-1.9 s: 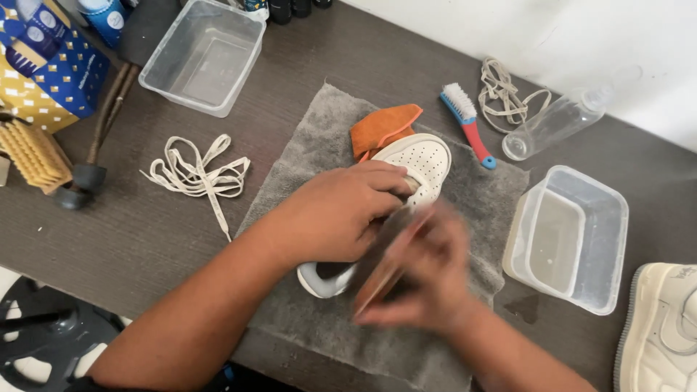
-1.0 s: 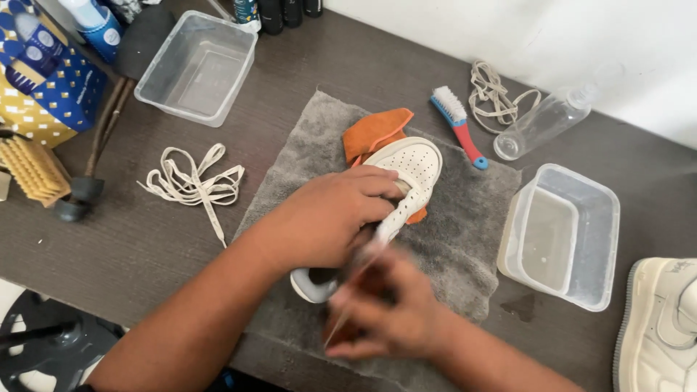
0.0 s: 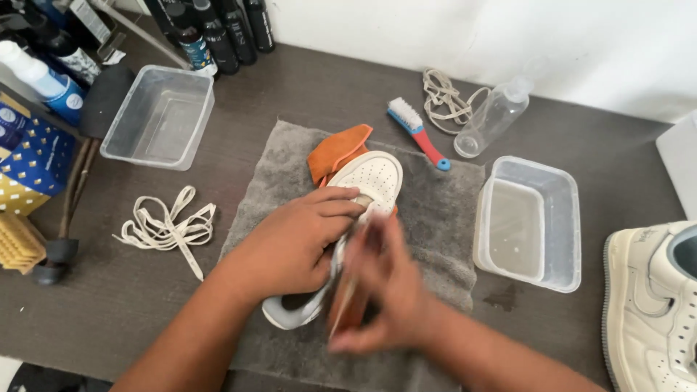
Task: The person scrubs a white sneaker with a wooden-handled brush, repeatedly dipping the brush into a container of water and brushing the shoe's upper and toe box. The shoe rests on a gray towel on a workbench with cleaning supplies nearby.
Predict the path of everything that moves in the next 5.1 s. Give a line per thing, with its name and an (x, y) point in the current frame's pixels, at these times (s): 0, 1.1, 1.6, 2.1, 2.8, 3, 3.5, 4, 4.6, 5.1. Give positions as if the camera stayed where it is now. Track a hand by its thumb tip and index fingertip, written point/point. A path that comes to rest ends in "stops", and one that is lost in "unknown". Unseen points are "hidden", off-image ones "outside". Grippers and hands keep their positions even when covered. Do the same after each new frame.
wooden shoe brush: (353, 281) (352, 284) (394, 217) (350, 273) (344, 278) (393, 213) (345, 276) (388, 216) (352, 277) (384, 228)
white unlaced sneaker: (342, 231) (340, 231) (340, 237) (334, 235) (329, 233) (329, 233) (325, 230) (331, 230) (332, 232) (341, 235)
left hand: (327, 248)/(351, 237) (320, 249)/(346, 238) (339, 245)/(350, 242) (326, 233)/(352, 228) (326, 222)/(341, 223) (323, 222)/(340, 224) (323, 222)/(341, 213) (329, 222)/(346, 217) (325, 227)/(355, 215) (336, 236)/(352, 235)
right hand: (332, 347)/(346, 252) (336, 344)/(334, 279) (366, 254)/(400, 191) (331, 330)/(336, 270) (333, 325)/(328, 281) (357, 259)/(396, 191) (330, 329)/(327, 264) (355, 259)/(392, 188) (334, 328)/(344, 261) (359, 273)/(389, 197)

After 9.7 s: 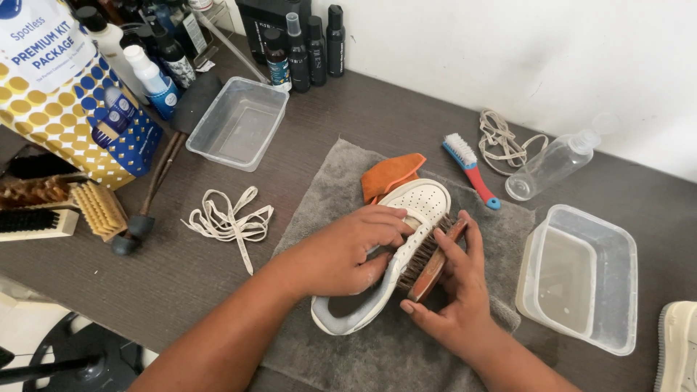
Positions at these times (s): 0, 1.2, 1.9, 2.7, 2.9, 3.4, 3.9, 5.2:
wooden shoe brush: (433, 259) (434, 259) (434, 259) (410, 292) (420, 276) (409, 293) (443, 250) (402, 293)
left hand: (389, 258)/(405, 255) (389, 258)/(405, 255) (389, 258)/(407, 255) (387, 256)/(406, 252) (385, 258)/(405, 254) (387, 257)/(405, 253) (395, 258)/(405, 255) (363, 246)/(401, 240)
right hand: (404, 305)/(437, 235) (404, 304)/(436, 234) (403, 306)/(436, 235) (387, 348)/(407, 280) (390, 330)/(422, 259) (386, 350)/(404, 284) (405, 297)/(445, 239) (379, 344)/(391, 292)

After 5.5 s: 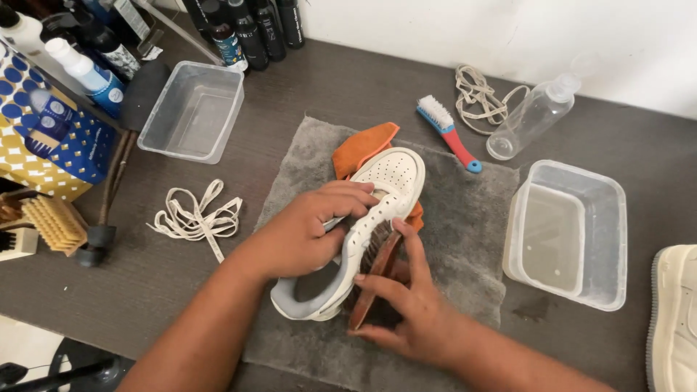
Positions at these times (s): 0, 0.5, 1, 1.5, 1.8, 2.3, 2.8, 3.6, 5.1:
wooden shoe brush: (375, 279) (403, 241) (380, 278) (405, 236) (399, 236) (367, 286) (391, 247) (399, 242) (382, 271)
left hand: (339, 230)/(371, 224) (354, 233)/(376, 227) (354, 239)/(379, 230) (361, 242)/(381, 235) (358, 243)/(383, 228) (338, 246)/(389, 222) (348, 243)/(387, 229) (358, 237)/(388, 228) (357, 226)/(378, 221)
right hand: (353, 329)/(358, 279) (371, 294)/(400, 225) (358, 346)/(370, 261) (386, 271)/(415, 196) (381, 272)/(410, 192) (344, 352)/(352, 264) (360, 294)/(389, 206) (372, 299)/(402, 205) (358, 323)/(363, 264)

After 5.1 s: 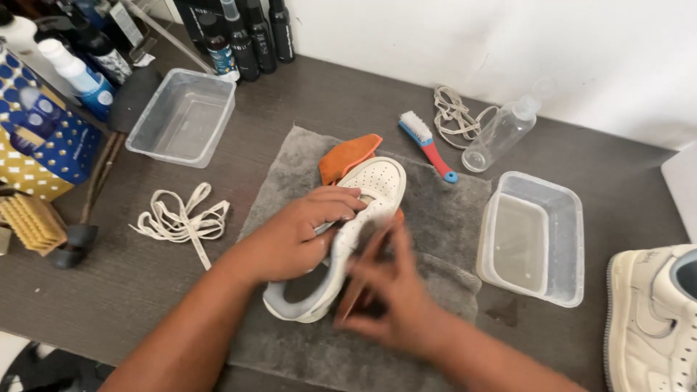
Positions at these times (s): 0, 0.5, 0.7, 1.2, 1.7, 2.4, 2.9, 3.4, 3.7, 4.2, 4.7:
wooden shoe brush: (364, 272) (387, 238) (356, 282) (378, 258) (361, 287) (380, 265) (349, 307) (369, 290) (385, 257) (345, 312) (392, 240)
left hand: (342, 228)/(361, 223) (331, 225)/(345, 227) (340, 227)/(361, 220) (344, 235)/(369, 222) (344, 237)/(372, 222) (349, 236)/(366, 230) stops
right hand: (341, 324)/(346, 265) (353, 280)/(376, 207) (337, 325)/(338, 272) (351, 299)/(380, 221) (336, 340)/(354, 265) (351, 309)/(381, 245) (342, 342)/(341, 303) (338, 340)/(357, 281) (357, 296)/(385, 240) (337, 355)/(345, 291) (358, 295)/(396, 217)

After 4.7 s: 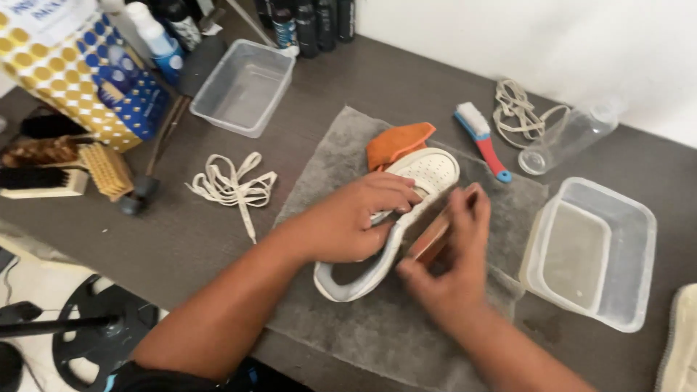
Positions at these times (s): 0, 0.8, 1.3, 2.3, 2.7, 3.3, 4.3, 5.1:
wooden shoe brush: (436, 231) (393, 276) (457, 215) (430, 236) (393, 270) (410, 249) (388, 271) (454, 206)
left hand: (395, 224)/(414, 215) (393, 219)/(412, 214) (398, 218)/(409, 214) (392, 217)/(410, 214) (391, 221)/(419, 211) (386, 223)/(416, 211) (406, 219)/(418, 215) (395, 206)/(408, 208)
right hand: (394, 280)/(443, 209) (371, 319)/(388, 255) (406, 256)/(445, 199) (382, 289)/(430, 216) (370, 321)/(405, 231) (380, 292)/(416, 217) (364, 325)/(391, 245) (405, 252)/(449, 198)

